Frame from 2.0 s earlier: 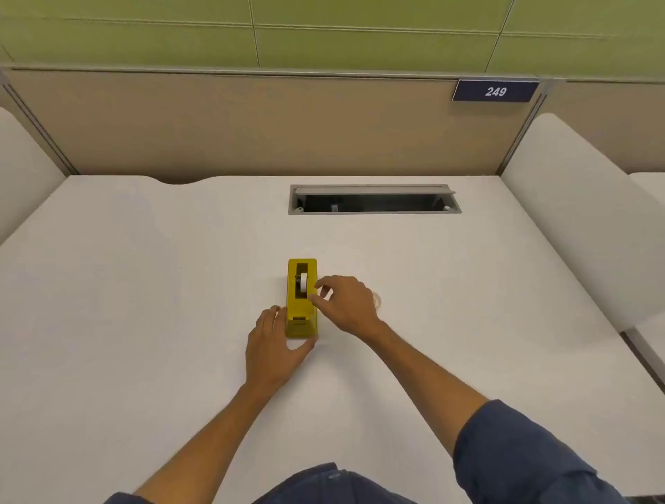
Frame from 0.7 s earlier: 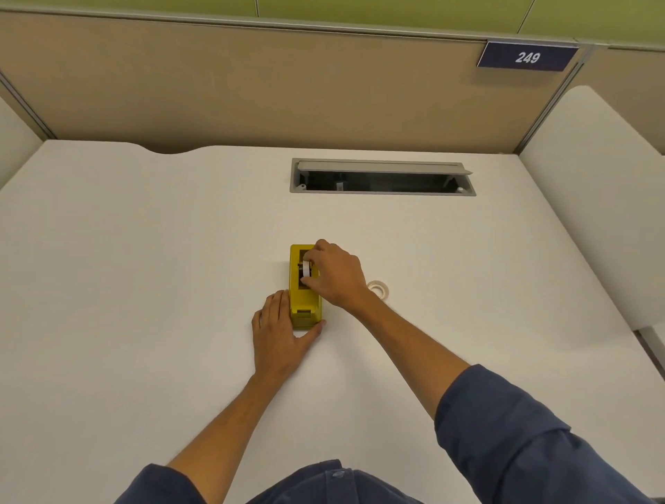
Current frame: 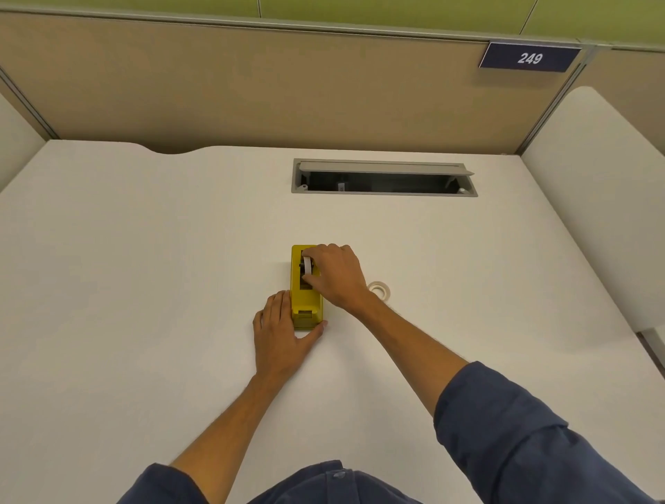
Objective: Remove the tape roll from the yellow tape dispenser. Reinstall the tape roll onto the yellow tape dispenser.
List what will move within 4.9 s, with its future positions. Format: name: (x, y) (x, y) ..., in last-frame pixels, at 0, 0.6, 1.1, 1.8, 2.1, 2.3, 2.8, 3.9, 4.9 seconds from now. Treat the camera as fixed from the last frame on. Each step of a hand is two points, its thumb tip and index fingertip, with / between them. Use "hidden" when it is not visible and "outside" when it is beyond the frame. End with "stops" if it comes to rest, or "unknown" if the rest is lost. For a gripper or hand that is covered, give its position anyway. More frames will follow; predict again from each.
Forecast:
thin white tape roll: (308, 266) (312, 263) (317, 280) (342, 286) (360, 286) (357, 288) (353, 292) hidden (356, 296)
black tape spindle: (302, 267) (305, 263) (311, 280) (330, 284) (314, 288) (309, 292) (310, 292) (328, 297) (320, 302)
left hand: (324, 321)/(288, 295) (319, 330)/(289, 292) (303, 285)/(304, 268) (324, 290)/(325, 275) (308, 293)/(308, 276) (303, 296)/(303, 276) (303, 296)/(304, 278) (316, 298)/(320, 284) (318, 308)/(317, 289)
right hand: (302, 272)/(305, 254) (306, 271)/(309, 248) (310, 291)/(313, 266) (333, 300)/(337, 272) (351, 296)/(357, 274) (347, 294)/(352, 275) (344, 298)/(351, 271) (332, 303)/(330, 290) (367, 294)/(376, 281)

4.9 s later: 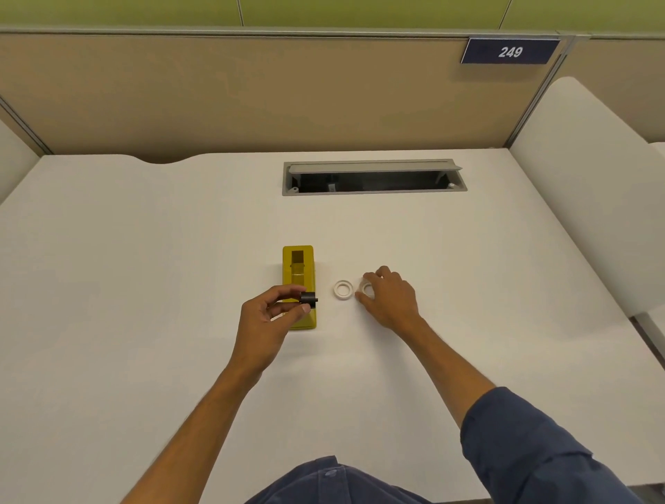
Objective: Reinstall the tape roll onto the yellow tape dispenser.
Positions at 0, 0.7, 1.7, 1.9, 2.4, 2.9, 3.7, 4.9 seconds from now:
glossy clear tape roll: (368, 288) (366, 273) (338, 295) (335, 294) (330, 297) (325, 293) (329, 294) (312, 274)
black tape spindle: (308, 299) (308, 299) (321, 293) (322, 295) (321, 295) (319, 294) (323, 295) (307, 275)
left hand: (306, 306)/(305, 287) (308, 307)/(307, 290) (318, 300)/(317, 281) (319, 303)/(318, 281) (319, 304)/(321, 281) (317, 304)/(318, 281) (336, 316)/(318, 261) (300, 310)/(286, 276)
right hand: (359, 292)/(368, 278) (370, 264)/(361, 256) (331, 308)/(340, 282) (331, 305)/(335, 282) (327, 306)/(330, 282) (322, 304)/(333, 281) (321, 293)/(332, 293) (308, 272)/(316, 279)

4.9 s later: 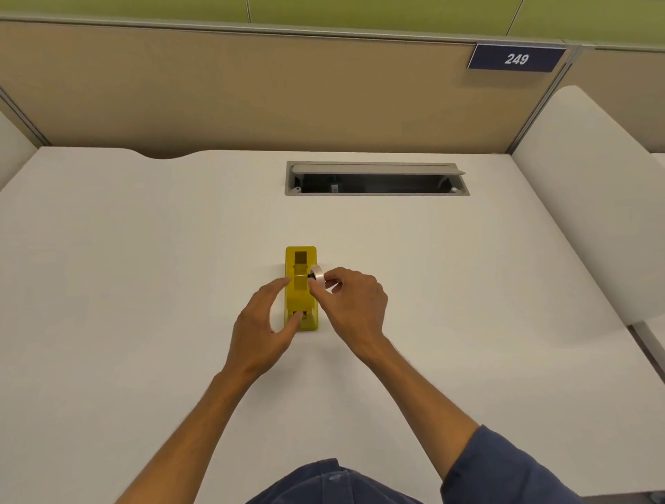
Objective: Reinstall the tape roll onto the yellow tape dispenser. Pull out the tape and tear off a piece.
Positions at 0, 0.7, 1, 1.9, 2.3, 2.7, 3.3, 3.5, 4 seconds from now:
glossy clear tape roll: (318, 276) (302, 260) (303, 260) (302, 268) stops
black tape spindle: (312, 276) (297, 260) (298, 261) (297, 269) stops
left hand: (304, 312)/(290, 277) (271, 336)/(261, 310) (271, 336)/(261, 309) (271, 337)/(261, 310) (271, 336)/(261, 310) (270, 336)/(261, 309) (274, 309)/(268, 295) (284, 288)/(278, 273) (301, 271)/(301, 253)
right hand: (314, 274)/(321, 281) (296, 259)/(308, 272) (299, 259)/(310, 273) (294, 275)/(301, 255) (298, 281)/(299, 260) (297, 278)/(302, 253) (299, 274)/(304, 256) (304, 268)/(305, 259) (310, 264)/(307, 259)

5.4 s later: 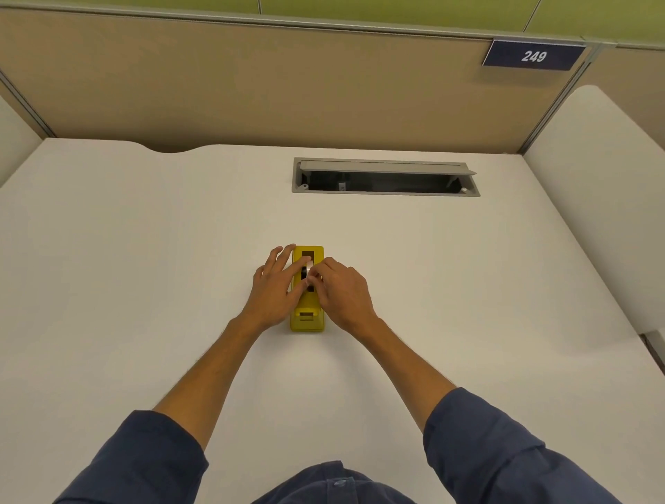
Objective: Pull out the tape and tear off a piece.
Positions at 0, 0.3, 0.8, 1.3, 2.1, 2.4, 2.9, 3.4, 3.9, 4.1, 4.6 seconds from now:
left hand: (308, 275)/(306, 254) (311, 280)/(306, 254) (303, 279)/(304, 254) (304, 281)/(302, 252) (301, 293)/(295, 267) (299, 292)/(295, 268) (300, 294)/(294, 269) (300, 292)/(296, 276) (307, 298)/(307, 305) (306, 296)/(307, 303) (299, 290)/(289, 266)
right hand: (312, 274)/(312, 273) (313, 282)/(314, 280) (313, 291)/(311, 286) (314, 291)/(314, 289) (310, 300)/(310, 298) (309, 307)/(310, 306) (308, 319)/(309, 318) (306, 326)/(309, 321) (310, 324)/(309, 317) (310, 323)/(309, 316) (310, 317)/(312, 314)

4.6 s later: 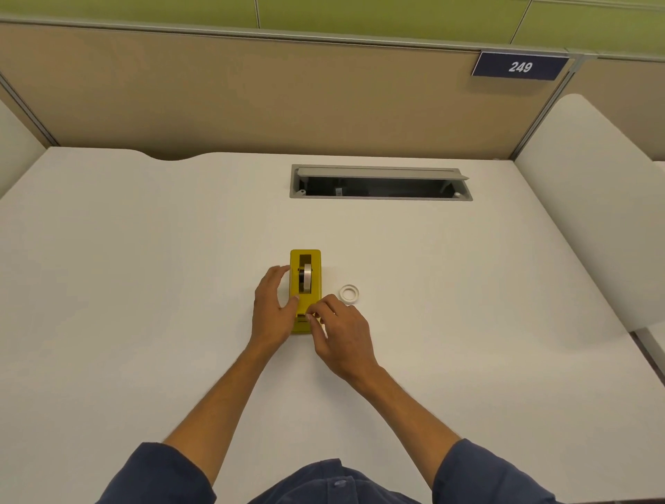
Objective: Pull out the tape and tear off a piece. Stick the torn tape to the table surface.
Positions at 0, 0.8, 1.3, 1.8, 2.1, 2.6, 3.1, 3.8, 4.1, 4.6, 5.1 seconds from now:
left hand: (297, 291)/(287, 267) (305, 280)/(307, 259) (309, 279)/(306, 260) (309, 276)/(307, 262) (311, 281)/(304, 258) (310, 279)/(310, 267) (308, 279)/(307, 257) stops
right hand: (308, 316)/(310, 313) (312, 290)/(313, 289) (312, 250)/(311, 250) (311, 249)/(312, 250) (311, 249)/(311, 250) (312, 253)/(313, 255) (311, 257)/(312, 258) (311, 260)/(312, 264) stops

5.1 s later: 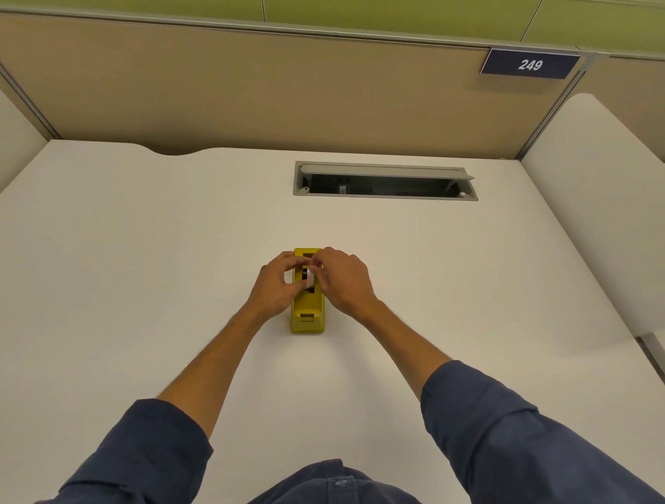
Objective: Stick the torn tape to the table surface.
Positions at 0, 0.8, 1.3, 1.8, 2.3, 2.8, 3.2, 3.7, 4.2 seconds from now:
left hand: (316, 277)/(312, 261) (312, 274)/(310, 262) (313, 277)/(315, 264) (314, 274)/(311, 259) (314, 272)/(313, 260) (315, 277)/(312, 260) (315, 277)/(312, 260) (314, 277)/(311, 259) (307, 280)/(303, 249)
right hand: (315, 263)/(315, 264) (314, 264)/(315, 266) (313, 268)/(314, 269) (314, 267)/(313, 267) (315, 268)/(310, 264) (316, 272)/(310, 263) (317, 273)/(310, 267) (316, 281)/(312, 272) (309, 287)/(316, 260)

